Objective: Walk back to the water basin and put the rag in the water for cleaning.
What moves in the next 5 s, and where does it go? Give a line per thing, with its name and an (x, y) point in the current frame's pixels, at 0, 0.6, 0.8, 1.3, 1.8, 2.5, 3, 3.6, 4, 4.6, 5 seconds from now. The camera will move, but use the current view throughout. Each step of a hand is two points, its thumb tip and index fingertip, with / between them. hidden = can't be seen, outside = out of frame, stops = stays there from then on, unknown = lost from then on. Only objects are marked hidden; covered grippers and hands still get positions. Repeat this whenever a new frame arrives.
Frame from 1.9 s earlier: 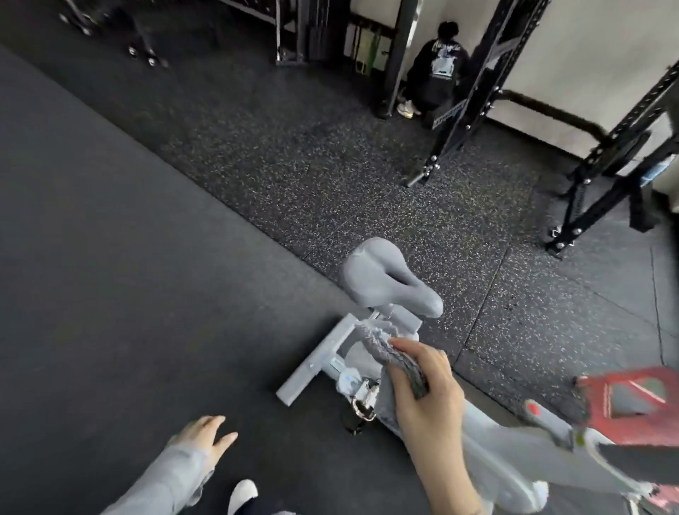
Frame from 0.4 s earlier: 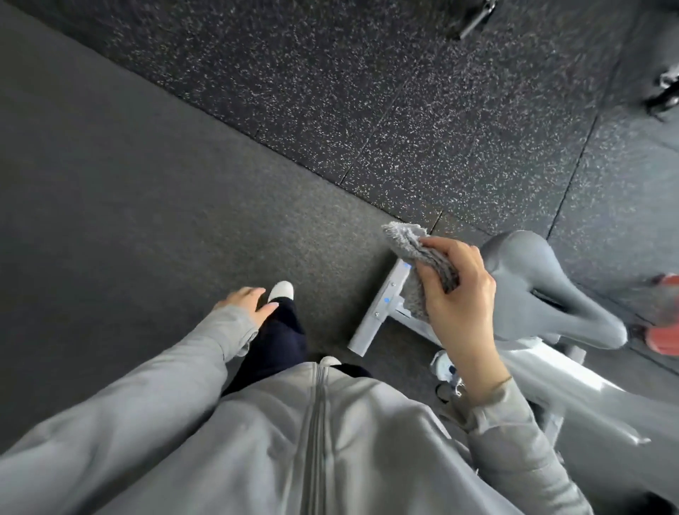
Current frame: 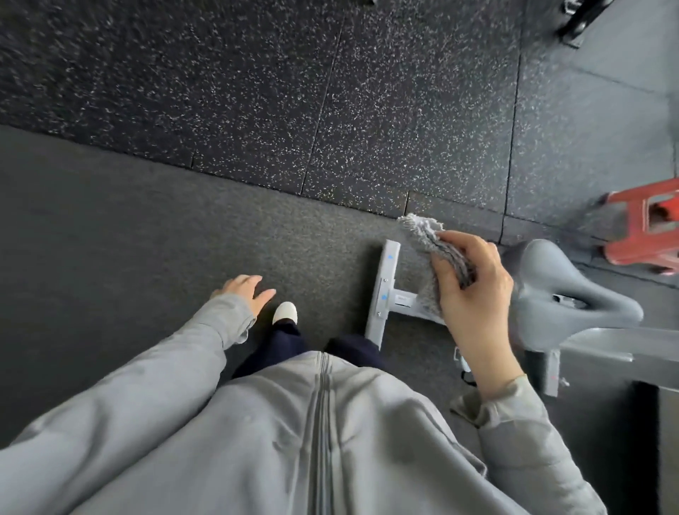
gray cleaning rag: (437, 255) (519, 164) (573, 123) (652, 38) outside outside outside outside outside outside outside
left hand: (271, 288)/(257, 275) (330, 185)/(319, 175) (383, 138)/(373, 129) (456, 52)/(448, 49) (531, 32)/(523, 33) outside/(674, 43) outside outside outside outside outside
right hand: (438, 253)/(438, 234) (523, 161)/(533, 140) (574, 124)/(586, 107) (652, 42)/(669, 29) outside outside outside outside outside outside outside

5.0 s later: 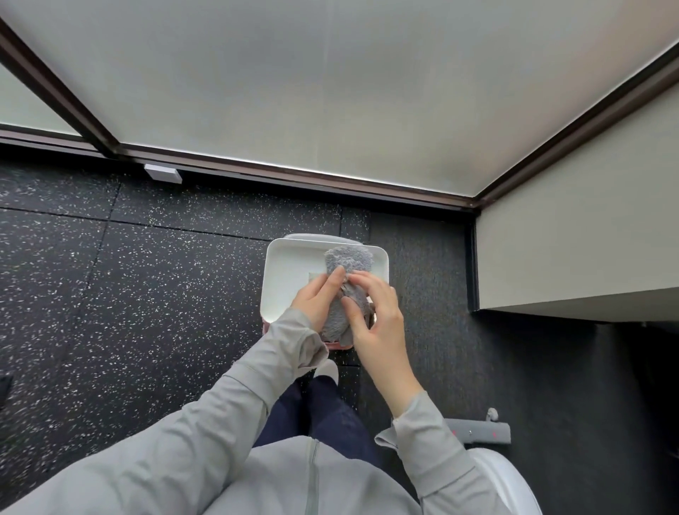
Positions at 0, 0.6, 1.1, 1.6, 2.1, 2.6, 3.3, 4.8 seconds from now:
gray cleaning rag: (346, 289) (363, 290) (357, 294) (358, 288) (351, 287) (370, 302) (341, 293) (326, 287)
left hand: (346, 264)/(352, 284) (367, 278)/(360, 275) (331, 273)/(344, 274) (353, 295)/(345, 277) (348, 286)/(356, 273) (367, 319)/(369, 303) (334, 296)/(335, 291) (321, 293)/(315, 269)
right hand: (344, 298)/(345, 278) (393, 277)/(385, 264) (381, 281)/(381, 275) (393, 274)/(389, 272) (373, 280)/(366, 280) (400, 275)/(394, 275) (368, 274)/(364, 266) (342, 285)/(347, 269)

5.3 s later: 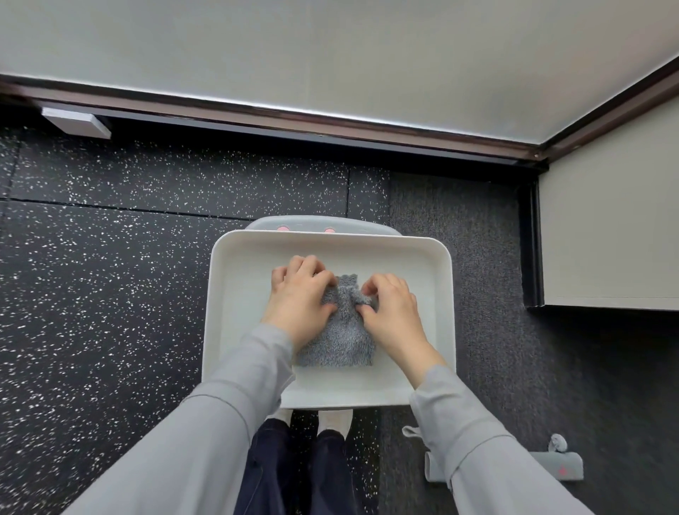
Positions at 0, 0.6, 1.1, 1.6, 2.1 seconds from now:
gray cleaning rag: (337, 323) (327, 321) (325, 320) (324, 320) (330, 315)
left hand: (334, 304)/(334, 282) (312, 305)/(304, 287) (311, 303)/(301, 291) (304, 301)/(289, 292) (304, 292)/(298, 265)
right hand: (362, 305)/(362, 294) (350, 291)/(339, 286) (342, 287)/(334, 281) (349, 291)/(348, 283) (355, 292)/(363, 279)

